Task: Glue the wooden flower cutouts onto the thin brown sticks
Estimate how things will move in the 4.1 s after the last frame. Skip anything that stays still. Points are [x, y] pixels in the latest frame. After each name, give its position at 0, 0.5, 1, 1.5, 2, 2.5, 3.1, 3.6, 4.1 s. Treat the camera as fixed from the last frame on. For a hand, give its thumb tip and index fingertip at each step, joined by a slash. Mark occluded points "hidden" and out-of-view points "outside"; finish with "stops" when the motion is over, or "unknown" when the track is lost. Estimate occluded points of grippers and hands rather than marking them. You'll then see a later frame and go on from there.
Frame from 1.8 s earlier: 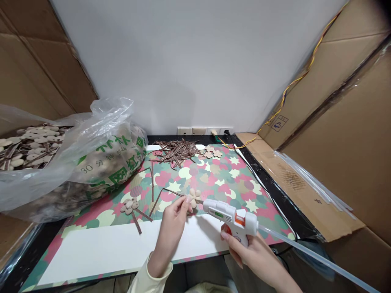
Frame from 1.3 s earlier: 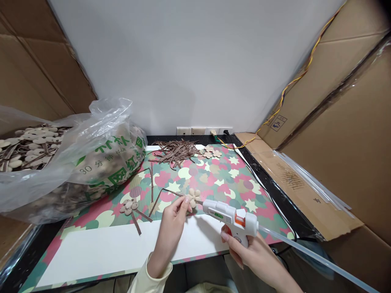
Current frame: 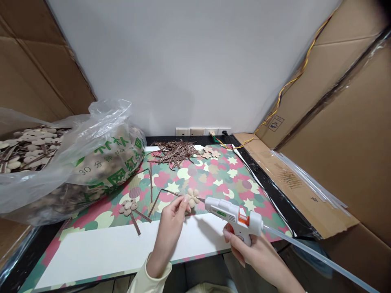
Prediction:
white hot glue gun: [237, 217] [232, 217] [232, 219] [234, 220] [235, 217] [235, 218] [234, 217] [234, 220] [245, 194]
wooden flower cutout: [192, 198] [191, 199] [192, 198] [192, 198] [191, 199] [192, 199] [191, 199] [191, 199] [165, 194]
left hand: [188, 198]/[191, 210] [188, 199]/[191, 210] [188, 198]/[189, 212] [188, 197]/[187, 212] [188, 198]/[188, 212] [188, 199]/[189, 212] [188, 199]/[189, 212] [188, 198]/[187, 213] [160, 197]/[163, 205]
right hand: [225, 231]/[228, 242] [222, 231]/[226, 242] [223, 232]/[229, 247] [225, 234]/[233, 250] [225, 230]/[228, 240] [224, 232]/[226, 240] [225, 232]/[227, 239] [225, 233]/[227, 241] [247, 205]/[244, 198]

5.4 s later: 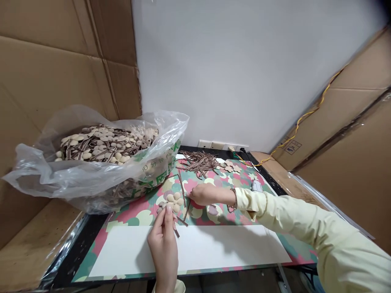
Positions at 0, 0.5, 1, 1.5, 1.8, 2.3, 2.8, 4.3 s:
wooden flower cutout: [174, 202] [180, 202] [220, 186] [240, 202] [240, 204] [240, 204] [238, 202] [234, 200]
thin brown folded stick: hidden [205, 195] [244, 195] [252, 206] [249, 211] [249, 210] [249, 210] [245, 209]
left hand: [172, 210]/[176, 211] [177, 209]/[180, 210] [215, 187]/[216, 186] [237, 196]/[240, 207] [241, 199]/[242, 208] [240, 200]/[242, 208] [237, 198]/[239, 209] [236, 195]/[234, 208]

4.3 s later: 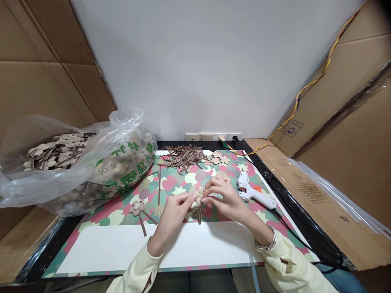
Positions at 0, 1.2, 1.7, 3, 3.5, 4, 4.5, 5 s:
thin brown folded stick: [201, 211] [200, 200] [204, 208] [206, 212] [208, 212] [208, 211] [209, 195] [209, 196]
left hand: [198, 194]/[199, 208] [193, 190]/[195, 190] [198, 197]/[198, 199] [203, 202]/[203, 209] [203, 202]/[205, 214] [203, 202]/[205, 212] [197, 197]/[198, 200] [198, 199]/[200, 201]
right hand: [203, 197]/[204, 203] [201, 208]/[199, 191] [201, 204]/[200, 199] [205, 206]/[203, 189] [206, 208]/[202, 186] [206, 205]/[202, 183] [204, 200]/[201, 181] [203, 202]/[200, 183]

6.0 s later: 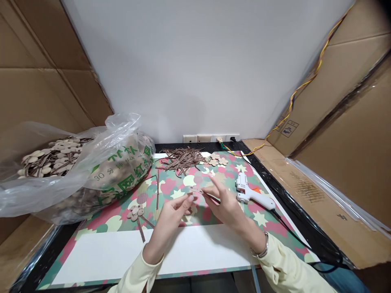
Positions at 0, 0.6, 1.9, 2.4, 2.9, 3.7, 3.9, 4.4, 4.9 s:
wooden flower cutout: [195, 192] [191, 199] [197, 209] [195, 210] [195, 212] [153, 221] [139, 217] [124, 222] hidden
thin brown folded stick: [211, 197] [201, 210] [203, 223] [203, 223] [202, 228] [156, 238] [146, 234] [129, 240] hidden
left hand: [192, 197]/[195, 196] [191, 198]/[194, 198] [196, 204]/[199, 209] [196, 207]/[195, 212] [198, 208]/[197, 215] [144, 240]/[145, 225] [136, 258]/[143, 239] [119, 265]/[130, 246] [127, 270]/[136, 246]
right hand: [206, 196]/[206, 177] [207, 196]/[200, 183] [203, 216]/[197, 189] [203, 213]/[198, 188] [203, 215]/[196, 188] [153, 224]/[159, 221] [141, 220]/[147, 218] [127, 222]/[136, 218] [78, 146]/[84, 143]

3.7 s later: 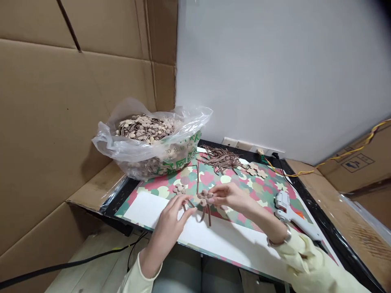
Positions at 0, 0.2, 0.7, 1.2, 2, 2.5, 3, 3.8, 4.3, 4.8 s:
wooden flower cutout: [205, 199] [189, 191] [181, 190] hidden hidden hidden hidden hidden hidden hidden
thin brown folded stick: [207, 212] [193, 207] [184, 205] hidden hidden hidden hidden hidden hidden hidden
thin brown folded stick: hidden hidden hidden hidden hidden [198, 167] [210, 209] [220, 221] [211, 190] [205, 179]
left hand: [196, 210]/[195, 199] [185, 222]/[190, 210] [174, 220]/[180, 210] [179, 227]/[186, 213] [168, 204]/[167, 208] [168, 203]/[167, 206] [213, 200]/[219, 198] [228, 210]/[230, 227] [211, 202]/[208, 206] [190, 203]/[187, 209]
right hand: [208, 201]/[208, 201] [192, 194]/[194, 195] [186, 191]/[189, 191] [164, 122]/[166, 121] [208, 166]/[204, 164] [202, 164]/[199, 165] [214, 194]/[210, 196] [227, 199]/[226, 210] [215, 179]/[217, 187] [220, 163]/[221, 169]

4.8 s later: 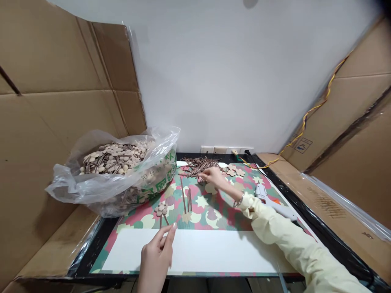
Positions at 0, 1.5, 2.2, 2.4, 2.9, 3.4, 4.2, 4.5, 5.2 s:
thin brown folded stick: hidden [206, 173] [217, 210] [218, 212] [222, 209] [220, 215] [220, 215] [220, 209] [189, 191]
left hand: [176, 228]/[176, 235] [180, 221]/[183, 241] [217, 200]/[224, 208] [221, 200]/[221, 204] [223, 206]/[221, 190] [227, 202]/[229, 213] [227, 209]/[229, 216] [225, 206]/[228, 215] [194, 194]/[193, 196]
right hand: [201, 175]/[204, 180] [208, 171]/[210, 174] [222, 199]/[219, 195] [217, 201]/[213, 196] [219, 196]/[221, 199] [219, 195]/[221, 198] [221, 197]/[225, 202] [220, 190]/[224, 199] [189, 183]/[196, 189]

